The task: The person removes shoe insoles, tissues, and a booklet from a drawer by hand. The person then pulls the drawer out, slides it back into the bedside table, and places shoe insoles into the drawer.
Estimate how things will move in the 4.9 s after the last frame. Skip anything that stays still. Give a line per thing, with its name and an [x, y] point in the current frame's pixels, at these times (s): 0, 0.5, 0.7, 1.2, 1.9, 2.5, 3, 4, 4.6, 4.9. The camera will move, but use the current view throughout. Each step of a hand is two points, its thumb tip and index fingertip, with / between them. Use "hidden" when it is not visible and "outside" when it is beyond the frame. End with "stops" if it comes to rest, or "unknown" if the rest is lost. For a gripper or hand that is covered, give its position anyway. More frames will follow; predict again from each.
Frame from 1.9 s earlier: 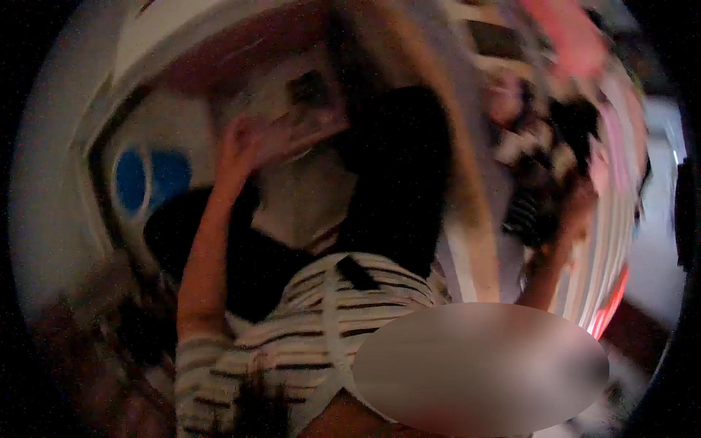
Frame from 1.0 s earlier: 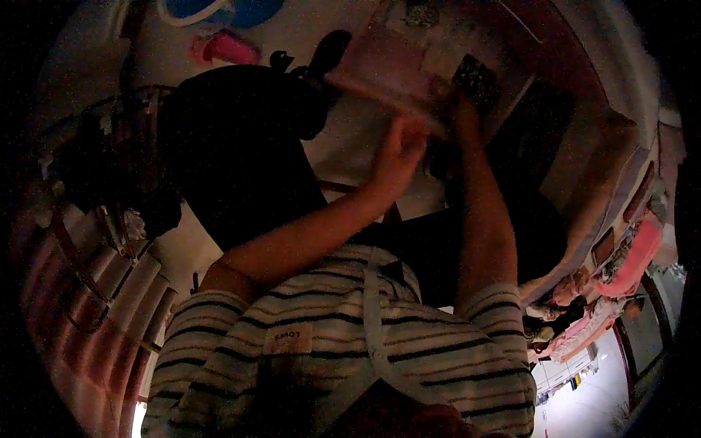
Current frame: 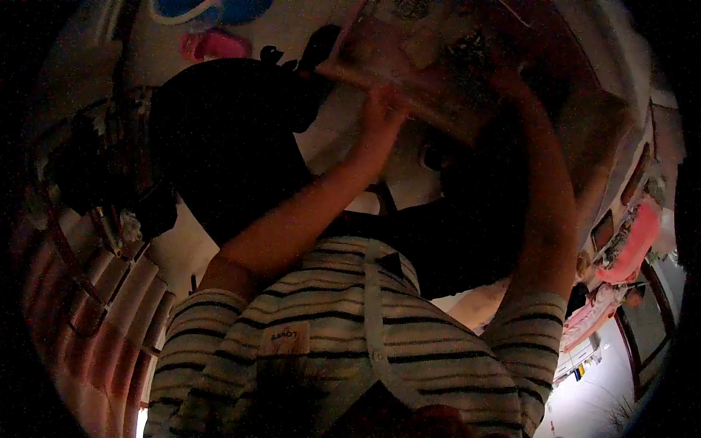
dark floral insole: [469, 57] [428, 127] [409, 176] [407, 169] [382, 178] [361, 147] [372, 143] [491, 195] [368, 209] [409, 165]
checkered insole: hidden [419, 149] [374, 111] [393, 107] hidden hidden hidden [389, 178] [383, 180] [344, 174]
folded white tissue: hidden [437, 124] [414, 134] [428, 139] [471, 207] [523, 369] hidden hidden hidden hidden
left hand: [408, 99]/[395, 83] [405, 122]/[404, 97] [400, 120]/[404, 88] [407, 161]/[399, 89] [394, 151]/[392, 126] [371, 133]/[377, 116] [365, 146]/[375, 109] [344, 141]/[345, 119] [352, 175]/[360, 142] [324, 149]/[328, 132]
right hand: [479, 57]/[486, 50] [438, 148]/[450, 124] [440, 171]/[445, 165] [418, 189]/[447, 149] [485, 216]/[498, 198] [518, 379]/[522, 380] [454, 371]/[453, 381] [516, 224]/[521, 210] [413, 210]/[418, 197] [425, 192]/[436, 178]

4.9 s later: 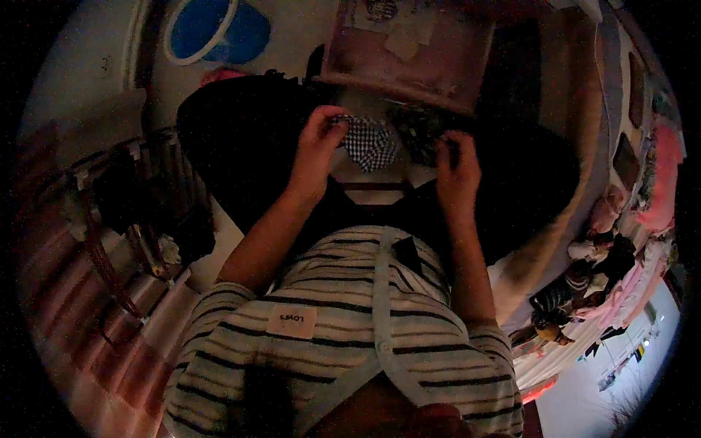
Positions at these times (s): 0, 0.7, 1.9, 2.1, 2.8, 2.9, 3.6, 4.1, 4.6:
dark floral insole: [418, 131] [381, 158] [352, 166] [355, 164] [371, 154] [376, 154] [174, 36] [186, 21] [185, 29]
checkered insole: [367, 142] [360, 144] [333, 124] [334, 123] [359, 127] [368, 129] [183, 48] hidden hidden
crumpled beige tissue: [403, 42] [403, 42] [403, 42] [403, 42] [401, 41] [404, 42] [375, 60] [384, 37] [376, 23]
clear plastic strip: hidden hidden hidden [396, 114] [382, 103] [384, 102] [222, 2] [217, 12] [213, 20]
left hand: [348, 125]/[349, 113] [370, 147]/[376, 137] [355, 109]/[359, 106] [359, 114]/[359, 113] [380, 119]/[381, 119] [389, 124]/[390, 123] outside outside outside/[179, 4]
right hand: [434, 146]/[440, 133] [418, 65]/[421, 60] [372, 114]/[360, 100] [385, 74]/[381, 60] [401, 45]/[412, 29] [402, 47]/[411, 30] [377, 49]/[384, 39] [388, 34]/[382, 35] [384, 18]/[370, 19]

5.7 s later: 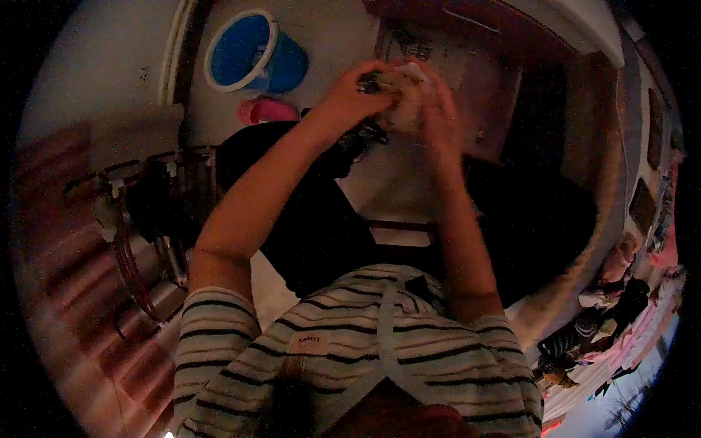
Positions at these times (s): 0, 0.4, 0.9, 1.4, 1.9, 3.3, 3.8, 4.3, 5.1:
dark floral insole: [365, 135] [356, 123] [307, 90] [311, 78] [302, 92] hidden hidden hidden hidden
checkered insole: [369, 84] [352, 75] [267, 42] [279, 33] hidden hidden hidden hidden hidden
crumpled beige tissue: [403, 99] [387, 82] [326, 48] [335, 38] [326, 51] hidden hidden hidden hidden
slim dark packet: hidden hidden hidden hidden [407, 70] hidden outside stops
white booklet with round logo: [425, 55] [425, 55] [425, 55] [425, 55] [425, 55] [425, 55] [425, 55] [400, 49] outside
left hand: [392, 94]/[390, 69] [378, 80]/[372, 64] [293, 35]/[283, 27] [306, 23]/[306, 12] [294, 27]/[308, 30] unknown
right hand: [422, 84]/[425, 64] [411, 74]/[405, 63] [456, 73]/[460, 72] [397, 45]/[406, 38] [417, 78]/[405, 81] unknown

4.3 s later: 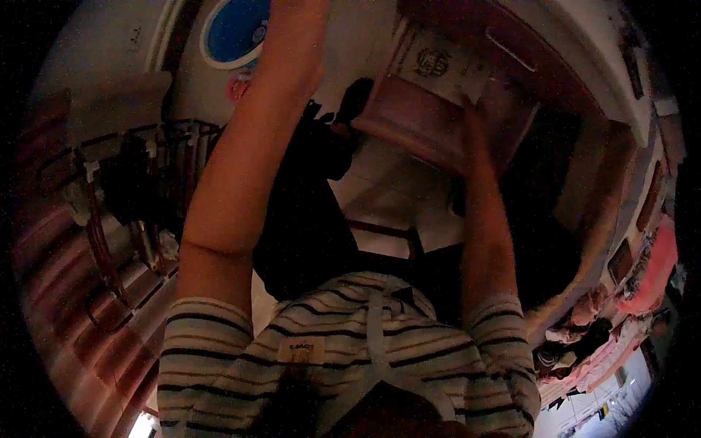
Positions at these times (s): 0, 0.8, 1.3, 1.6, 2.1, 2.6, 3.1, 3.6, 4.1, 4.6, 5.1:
white booklet with round logo: [441, 68] [497, 207] [491, 282] [488, 272] [471, 234] [432, 217] [435, 209] [462, 215] [387, 175] [145, 137] [167, 123]
left hand: outside [450, 226]/[460, 200] [417, 278]/[442, 230] [422, 263]/[440, 216] [415, 184]/[441, 163] [412, 161]/[436, 158] [413, 169]/[430, 170] [432, 158]/[418, 151] [327, 211]/[315, 164] [155, 182]/[154, 161] [165, 161]/[166, 145]
right hand: [467, 100]/[473, 93] [467, 266]/[493, 236] [504, 309]/[539, 286] [495, 305]/[533, 294] [475, 303]/[488, 295] [464, 290]/[473, 275] [473, 271]/[480, 256] [473, 249]/[492, 219] [453, 226]/[461, 204] [459, 106]/[465, 105] [471, 81]/[480, 79]

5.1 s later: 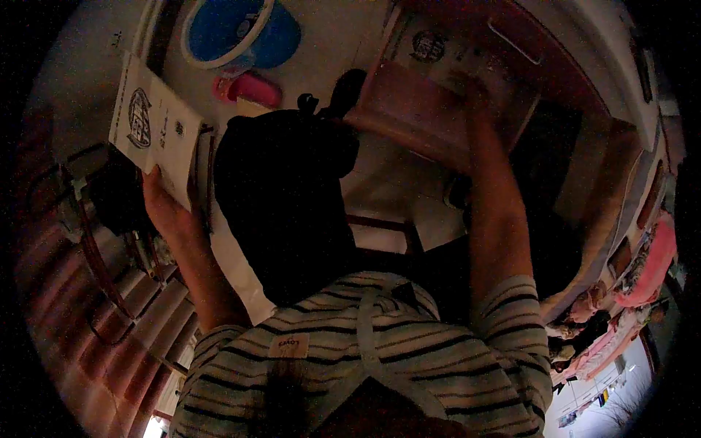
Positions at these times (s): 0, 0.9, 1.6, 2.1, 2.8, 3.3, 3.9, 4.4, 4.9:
pink wooden drawer: [440, 93] [440, 93] [440, 93] [440, 93] [440, 93] [440, 93] [440, 93] [437, 112] [443, 112]
white booklet with round logo: [156, 126] [137, 209] [273, 253] [257, 291] [233, 264] hidden hidden hidden hidden
white booklet with round logo: [440, 55] [412, 256] [410, 308] [355, 271] [236, 263] [259, 236] hidden hidden hidden
left hand: [155, 168]/[156, 149] [143, 263]/[117, 233] [246, 294]/[240, 240] [257, 319]/[283, 288] [226, 271]/[226, 265] [248, 250]/[240, 253] [212, 232]/[177, 210] [422, 203]/[436, 188] [421, 206]/[430, 199]
right hand: [470, 69]/[480, 68] [443, 235]/[451, 216] [487, 310]/[498, 282] [395, 293]/[408, 253] [393, 276]/[420, 227] [415, 225]/[429, 192] [499, 122]/[499, 111] [495, 83]/[501, 76] [487, 83]/[494, 76]

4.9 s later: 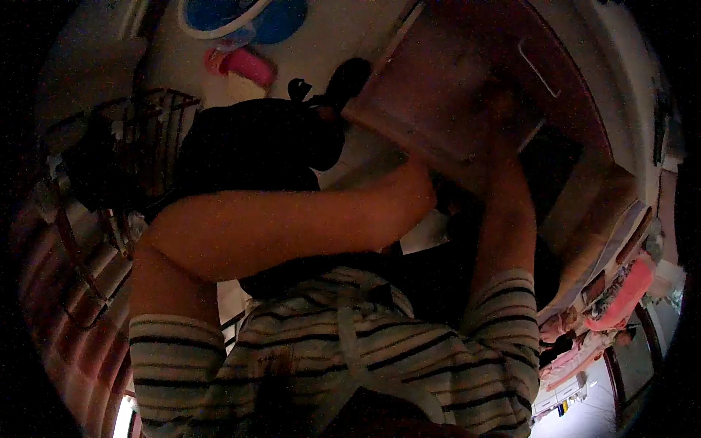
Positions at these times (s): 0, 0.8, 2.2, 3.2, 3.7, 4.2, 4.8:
pink wooden drawer: [444, 101] [458, 122] stops
small scraps of debris: hidden [474, 88] [425, 102] [436, 126] [403, 100] hidden hidden
left hand: [406, 194]/[416, 187] [415, 141]/[420, 123] [463, 53]/[447, 88] [453, 150]/[452, 132] [419, 113]/[415, 95] outside outside
right hand: [488, 80]/[496, 75] [481, 98]/[489, 95] [411, 110]/[413, 103] [463, 153]/[468, 138] [441, 135]/[452, 125] [476, 129]/[483, 125] [474, 139]/[477, 135]

